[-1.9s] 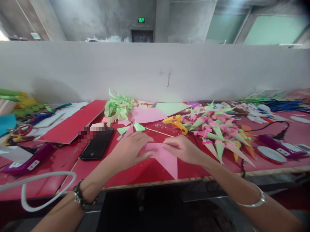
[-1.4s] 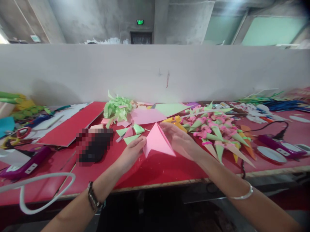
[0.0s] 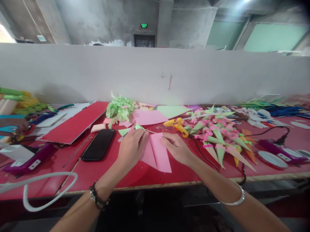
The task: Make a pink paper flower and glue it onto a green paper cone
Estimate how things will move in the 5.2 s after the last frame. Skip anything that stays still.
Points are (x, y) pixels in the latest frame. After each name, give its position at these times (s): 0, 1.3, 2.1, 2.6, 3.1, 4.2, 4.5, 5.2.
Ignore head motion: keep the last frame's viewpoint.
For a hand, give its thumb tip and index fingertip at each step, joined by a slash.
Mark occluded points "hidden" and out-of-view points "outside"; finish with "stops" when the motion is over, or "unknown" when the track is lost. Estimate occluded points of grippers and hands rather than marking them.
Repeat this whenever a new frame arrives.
pink folded paper sheet: (150, 151) (151, 148) (141, 149) (140, 151) (140, 152) (156, 163) (159, 170) (156, 162)
pink paper strip: (162, 153) (165, 145) (177, 140) (156, 147) (132, 91) (126, 107) stops
left hand: (147, 134)/(147, 142) (148, 138)/(143, 140) (131, 142)/(127, 151) (151, 146)/(145, 155) (124, 101)/(118, 96) (144, 184)/(154, 161) (148, 174)/(154, 170) (146, 166)/(147, 170)
right hand: (160, 138)/(168, 146) (163, 137)/(172, 147) (177, 132)/(185, 141) (161, 145)/(159, 140) (154, 165)/(150, 152) (166, 154)/(160, 155) (169, 172)/(161, 168) (163, 161)/(168, 169)

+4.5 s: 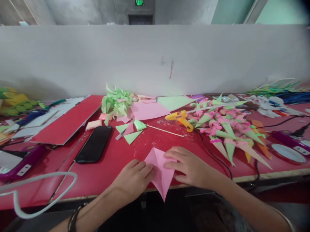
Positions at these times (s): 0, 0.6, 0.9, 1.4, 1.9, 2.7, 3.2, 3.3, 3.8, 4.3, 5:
pink folded paper sheet: (161, 171) (157, 161) (156, 161) (156, 162) (155, 162) (155, 159) (154, 160) (155, 161) (157, 162) (156, 163) (161, 160)
left hand: (149, 176)/(155, 171) (147, 167)/(148, 170) (145, 165)/(144, 170) (145, 163)/(142, 170) (144, 163)/(144, 162) (140, 171)/(153, 160) (140, 172)/(153, 159) (141, 172)/(153, 159) (141, 172)/(152, 159) (140, 180)/(152, 159) (157, 159)/(149, 165)
right hand: (172, 172)/(164, 169) (166, 160)/(171, 169) (165, 158)/(168, 164) (165, 155)/(168, 163) (165, 155)/(168, 162) (156, 174)/(147, 171) (162, 175)/(153, 174) (168, 174)/(158, 172) (191, 171)/(178, 167) (171, 169)/(162, 156) (167, 155)/(167, 161)

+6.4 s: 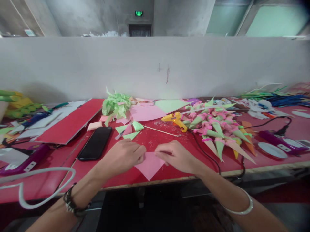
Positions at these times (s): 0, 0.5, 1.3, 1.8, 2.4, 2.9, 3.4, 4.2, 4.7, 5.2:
pink folded paper sheet: (150, 164) (153, 142) (153, 143) (156, 142) (151, 138) (147, 131) (152, 128) (155, 134) (154, 137) (152, 144)
left hand: (141, 153)/(137, 159) (144, 151)/(148, 147) (145, 148)/(141, 154) (141, 140)/(133, 155) (140, 140)/(134, 155) (149, 137)/(148, 142) (150, 135)/(151, 140) (151, 141)/(153, 143) (150, 145)/(153, 145) (156, 143)/(158, 145)
right hand: (156, 153)/(161, 163) (163, 140)/(164, 148) (152, 160)/(155, 133) (174, 134)/(169, 125) (166, 144)/(162, 144) (159, 134)/(163, 141) (155, 137)/(154, 140) (154, 141)/(152, 145) (155, 143)/(153, 144) (154, 150)/(148, 150)

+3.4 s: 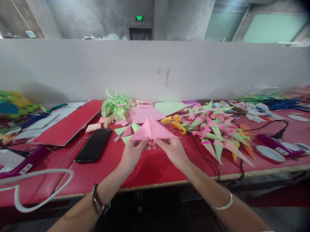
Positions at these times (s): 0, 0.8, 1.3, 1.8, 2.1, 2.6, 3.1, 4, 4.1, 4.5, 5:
pink folded paper sheet: (151, 131) (154, 136) (153, 139) (151, 146) (147, 142) (147, 144) (147, 144) (147, 149) (147, 147) (151, 147) (154, 144)
left hand: (149, 138)/(151, 143) (150, 144)/(152, 146) (149, 147)/(152, 147) (156, 146)/(157, 147) (153, 142)/(155, 140) (151, 141)/(153, 145) (152, 143)/(149, 152) (151, 145)/(144, 154) (151, 144)/(145, 153) (150, 149)/(143, 156) (150, 138)/(144, 151)
right hand: (154, 139)/(153, 143) (153, 144)/(152, 148) (154, 146)/(152, 147) (153, 153)/(147, 153) (157, 142)/(156, 142) (157, 142)/(155, 145) (156, 140)/(155, 151) (153, 150)/(152, 156) (153, 148)/(152, 155) (155, 147)/(156, 155) (155, 140)/(154, 140)

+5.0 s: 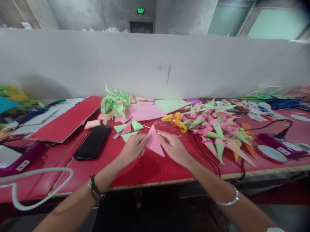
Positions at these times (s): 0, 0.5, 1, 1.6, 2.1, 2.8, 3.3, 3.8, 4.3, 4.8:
pink folded paper sheet: (154, 142) (148, 134) (154, 140) (155, 139) (154, 138) (153, 136) (154, 136) (155, 135) (157, 140) (155, 134)
left hand: (151, 136)/(144, 150) (146, 129)/(140, 141) (149, 136)/(147, 151) (154, 140)/(150, 150) (150, 135)/(146, 146) (151, 138)/(153, 150) (156, 143)/(154, 152) (154, 142)/(155, 152) (157, 146)/(156, 156) (154, 141)/(154, 150)
right hand: (156, 138)/(154, 138) (154, 140)/(148, 137) (152, 139)/(156, 141) (154, 137)/(158, 135) (158, 134)/(153, 136) (153, 139)/(157, 142) (155, 138)/(161, 141) (154, 139)/(154, 131) (154, 135)/(157, 144) (153, 137)/(155, 146)

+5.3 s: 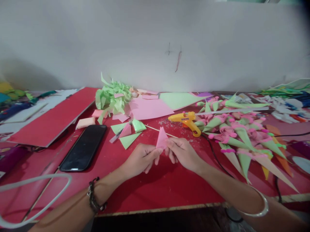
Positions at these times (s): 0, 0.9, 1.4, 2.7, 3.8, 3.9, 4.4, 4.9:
pink folded paper sheet: (162, 139) (160, 139) (156, 145) (149, 133) (158, 137) (159, 137) (155, 137) (157, 140)
thin wooden skewer: (168, 134) (168, 134) (168, 134) (171, 127) (176, 144) (177, 146) stops
left hand: (161, 149)/(156, 164) (158, 147)/(154, 163) (155, 146)/(153, 150) (148, 135)/(146, 140) (154, 140)/(154, 151) (155, 141)/(156, 152) (152, 140)/(150, 153) (152, 145)/(146, 156)
right hand: (165, 140)/(167, 155) (164, 142)/(168, 156) (157, 151)/(161, 160) (175, 135)/(174, 136) (161, 144)/(162, 149) (160, 145)/(163, 150) (161, 147)/(160, 146) (160, 149)/(162, 152)

